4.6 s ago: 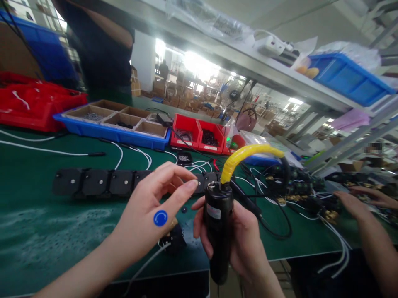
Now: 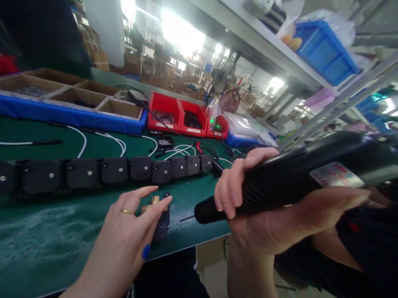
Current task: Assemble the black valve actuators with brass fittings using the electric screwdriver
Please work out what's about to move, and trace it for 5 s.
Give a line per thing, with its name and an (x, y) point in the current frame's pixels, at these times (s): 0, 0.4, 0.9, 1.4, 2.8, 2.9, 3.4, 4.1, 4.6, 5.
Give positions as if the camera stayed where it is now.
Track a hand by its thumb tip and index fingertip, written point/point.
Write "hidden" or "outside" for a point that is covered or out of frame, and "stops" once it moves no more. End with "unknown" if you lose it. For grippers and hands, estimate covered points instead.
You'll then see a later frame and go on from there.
black electric screwdriver with yellow-taped cord: (280, 184) (278, 180) (275, 181) (263, 183) (227, 177) (232, 176) (289, 183) (241, 177) (223, 173) (228, 174)
black valve actuator with brass tee fitting: (157, 219) (166, 218) (158, 222) (165, 220) stops
left hand: (159, 213)/(173, 201) (173, 211)/(178, 208) (174, 221)/(167, 202) (168, 214)/(180, 190) (173, 208)/(181, 199) (172, 208)/(181, 199) (166, 213)/(177, 194) (166, 209)/(181, 206) (168, 211)/(184, 206) (168, 210)/(185, 207)

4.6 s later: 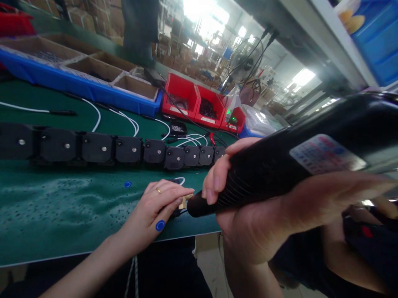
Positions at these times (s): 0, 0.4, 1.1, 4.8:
black electric screwdriver with yellow-taped cord: (277, 166) hidden hidden (218, 183)
left hand: (177, 197)/(193, 195) (178, 196)/(194, 196) (183, 204)/(178, 205) unknown

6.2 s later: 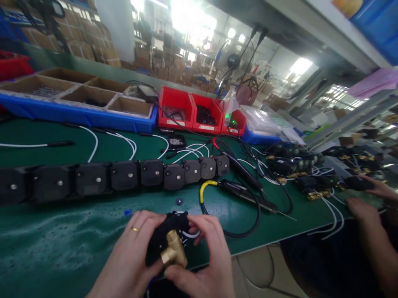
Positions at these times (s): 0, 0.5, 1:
black valve actuator with brass tee fitting: (170, 240) (177, 232) (175, 225)
left hand: (159, 246)/(168, 225) (169, 245)/(172, 212) (169, 236)/(170, 211)
right hand: (175, 265)/(187, 221) (172, 241)/(174, 227) (187, 230)/(187, 212)

